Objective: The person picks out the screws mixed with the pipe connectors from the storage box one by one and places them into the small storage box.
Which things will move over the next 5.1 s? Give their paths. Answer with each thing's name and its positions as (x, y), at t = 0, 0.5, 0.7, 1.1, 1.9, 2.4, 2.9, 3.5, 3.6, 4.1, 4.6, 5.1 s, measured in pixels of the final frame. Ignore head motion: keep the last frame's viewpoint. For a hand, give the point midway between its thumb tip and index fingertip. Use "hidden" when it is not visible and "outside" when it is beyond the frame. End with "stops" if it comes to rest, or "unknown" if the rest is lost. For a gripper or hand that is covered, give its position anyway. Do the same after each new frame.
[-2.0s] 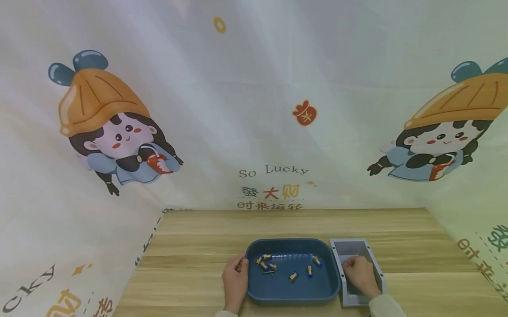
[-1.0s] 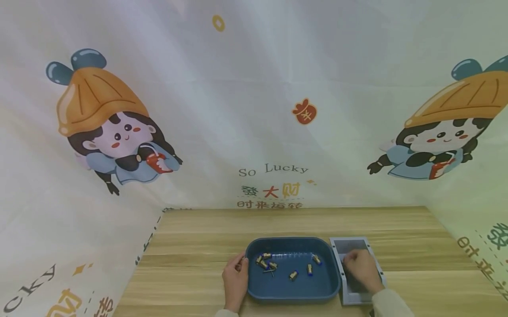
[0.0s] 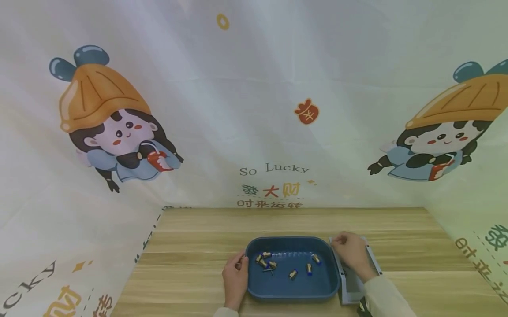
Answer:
small dark metal screw: (268, 269) (268, 269) (268, 269) (268, 269) (268, 269) (268, 269) (268, 269) (268, 272) (268, 272) (273, 269) (278, 266) (291, 257)
right hand: (323, 236) (308, 238) (304, 241) (295, 247) (277, 257) (269, 261) (264, 265) (268, 265) (267, 266) (267, 263) (274, 257) (286, 252)

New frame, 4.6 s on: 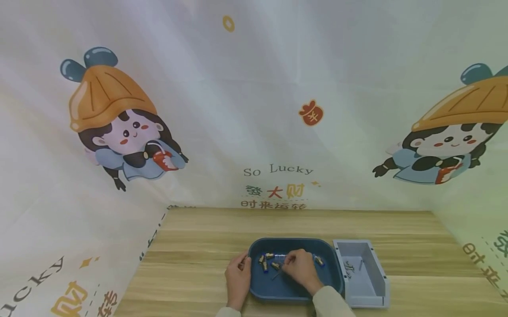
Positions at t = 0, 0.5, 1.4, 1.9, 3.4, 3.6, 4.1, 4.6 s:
small dark metal screw: (281, 267) (294, 258) (320, 251) (335, 251) (348, 266) stops
right hand: (277, 258) (289, 253) (314, 248) (328, 249) (338, 263) stops

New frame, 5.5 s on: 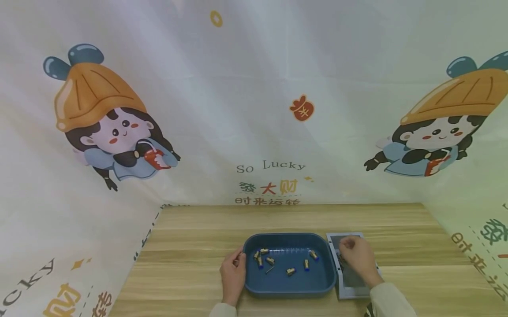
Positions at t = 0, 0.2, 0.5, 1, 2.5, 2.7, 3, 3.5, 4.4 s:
right hand: (329, 239) (326, 237) (316, 236) (304, 240) (270, 259) (268, 260) (266, 261) (265, 260) (267, 266)

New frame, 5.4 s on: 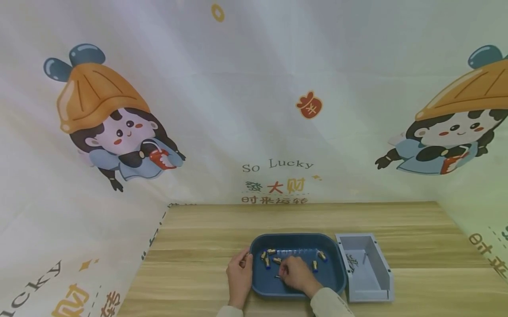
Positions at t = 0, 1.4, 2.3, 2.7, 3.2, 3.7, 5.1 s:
small dark metal screw: (279, 276) (282, 265) (307, 256) (321, 252) (338, 247) (348, 252) (351, 260)
right hand: (274, 268) (281, 260) (301, 250) (315, 247) (331, 245) (339, 247) (339, 257)

